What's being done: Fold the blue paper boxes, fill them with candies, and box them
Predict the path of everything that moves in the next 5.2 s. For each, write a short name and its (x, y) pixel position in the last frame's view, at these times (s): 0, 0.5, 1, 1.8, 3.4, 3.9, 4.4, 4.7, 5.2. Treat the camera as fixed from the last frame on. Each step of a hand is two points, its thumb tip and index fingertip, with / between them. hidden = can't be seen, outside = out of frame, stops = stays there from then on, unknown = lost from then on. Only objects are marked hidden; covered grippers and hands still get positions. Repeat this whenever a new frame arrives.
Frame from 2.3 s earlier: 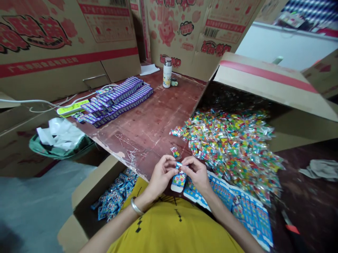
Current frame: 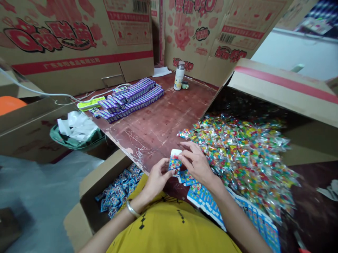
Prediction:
blue paper candy box: (175, 161) (177, 160) (181, 172) (176, 178) hidden hidden hidden hidden hidden
blue paper candy box: (185, 177) (185, 177) hidden hidden (184, 162) (191, 164) (185, 170) (189, 169) (187, 173)
left hand: (177, 171)/(176, 163) (175, 170)/(173, 153) (181, 171)/(176, 160) (178, 175)/(178, 165) (184, 182)/(187, 167) (182, 178)/(187, 171) (191, 178)/(191, 175) (192, 170)/(189, 163) (190, 174)/(189, 164)
right hand: (181, 156)/(178, 157) (181, 162)/(179, 155) (184, 162)/(186, 158) (182, 164)/(183, 170) unknown

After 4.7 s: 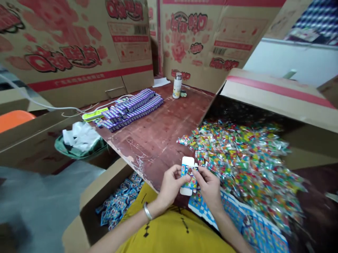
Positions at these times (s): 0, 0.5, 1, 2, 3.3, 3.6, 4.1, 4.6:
blue paper candy box: (188, 176) (186, 179) (185, 183) (175, 179) (183, 173) (183, 177) (182, 179) hidden
left hand: (191, 177)/(188, 170) (189, 180)/(188, 171) (186, 181)/(183, 167) (173, 173)/(166, 169) (184, 177)/(183, 165) (183, 177)/(177, 163) (183, 179)/(183, 165) (139, 189)/(148, 175)
right hand: (193, 171)/(192, 168) (191, 172)/(191, 171) (188, 171)/(190, 171) (184, 142)/(180, 138) (187, 166)/(185, 166) (186, 165)/(188, 164) (186, 165)/(185, 171) (200, 185)/(203, 176)

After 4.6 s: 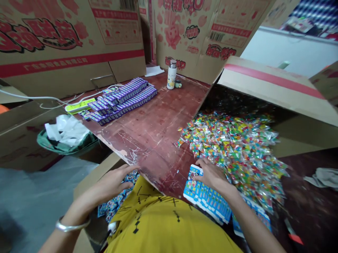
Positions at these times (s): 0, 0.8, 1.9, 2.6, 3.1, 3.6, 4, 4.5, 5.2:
blue paper candy box: (192, 183) (185, 170) (183, 175) (179, 179) (169, 168) (166, 163) (172, 162) (173, 162) (177, 169)
clear packet of colorful candy: (178, 143) (178, 143) (178, 143) (178, 143) (177, 144) (179, 145) (175, 151) hidden hidden
left hand: (133, 183)/(142, 169) (189, 174)/(192, 162) (183, 173)/(181, 164) (180, 174)/(181, 160) (166, 165)/(160, 158) (169, 169)/(169, 160) (175, 168)/(174, 161) (177, 167)/(176, 154) (179, 169)/(173, 156)
right hand: (195, 176)/(197, 167) (191, 169)/(188, 160) (186, 164)/(188, 164) (184, 164)/(185, 167) (183, 146)/(176, 142) (180, 141)/(182, 144) (179, 148)/(178, 148) (179, 158)/(179, 150) (179, 157)/(182, 156)

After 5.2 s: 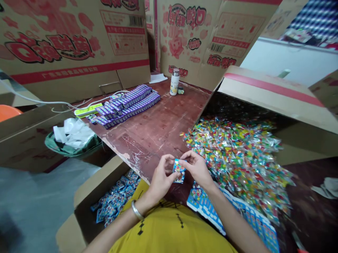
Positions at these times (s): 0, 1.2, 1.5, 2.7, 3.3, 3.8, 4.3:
blue paper candy box: (195, 195) (195, 195) (195, 189) (163, 184) (145, 186) (143, 200) (172, 181)
left hand: (181, 174)/(175, 160) (144, 184)/(152, 171) (183, 186)/(183, 178) (185, 179)/(187, 172) (180, 177)/(178, 162) (177, 178)/(175, 167) (182, 176)/(185, 164)
right hand: (180, 161)/(184, 161) (199, 185)/(201, 175) (199, 171)/(203, 174) unknown

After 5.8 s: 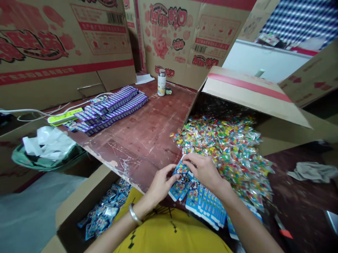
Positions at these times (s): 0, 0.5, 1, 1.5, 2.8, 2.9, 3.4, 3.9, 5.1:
blue paper candy box: (181, 171) (181, 173) (179, 178) (174, 181) hidden hidden hidden hidden hidden
blue paper candy box: (177, 190) (177, 190) (177, 190) hidden (176, 180) (177, 174) (178, 176) (177, 183) (169, 172)
left hand: (180, 176)/(183, 169) (182, 178)/(181, 166) (179, 178)/(174, 165) (171, 180)/(174, 169) (181, 179)/(187, 178) (180, 175)/(184, 175) (179, 176)/(179, 164) (179, 177)/(174, 168) (166, 171)/(161, 164)
right hand: (186, 161)/(182, 161) (184, 169)/(183, 168) (181, 168)/(183, 167) (185, 166)/(182, 167) (183, 177)/(187, 174) (185, 172)/(188, 168) (184, 169)/(184, 167) (182, 168)/(184, 163) (186, 156)/(185, 151)

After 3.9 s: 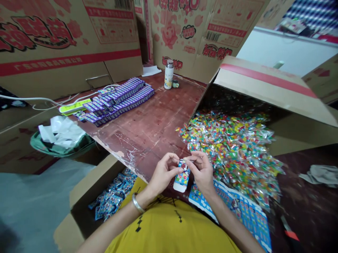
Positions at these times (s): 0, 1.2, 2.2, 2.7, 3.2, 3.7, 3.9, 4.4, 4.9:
blue paper candy box: (182, 176) (174, 166) (179, 161) (180, 169) (181, 170) (144, 177) hidden hidden hidden
blue paper candy box: hidden (197, 188) (197, 188) (197, 188) (197, 188) (197, 188) (197, 188) (196, 171) (186, 176)
left hand: (184, 171)/(179, 161) (171, 164)/(166, 157) (180, 167)/(177, 150) (181, 168)/(175, 156) (180, 170)/(180, 154) (148, 177)/(154, 172) (138, 177)/(145, 165) (198, 184)/(195, 161) (190, 176)/(194, 175)
right hand: (188, 162)/(189, 157) (191, 150)/(190, 146) (185, 157)/(182, 151) (184, 159)/(186, 154) (183, 158)/(185, 160) (199, 168)/(199, 167) (200, 181)/(203, 173) (203, 160)/(204, 165) (192, 172)/(195, 172)

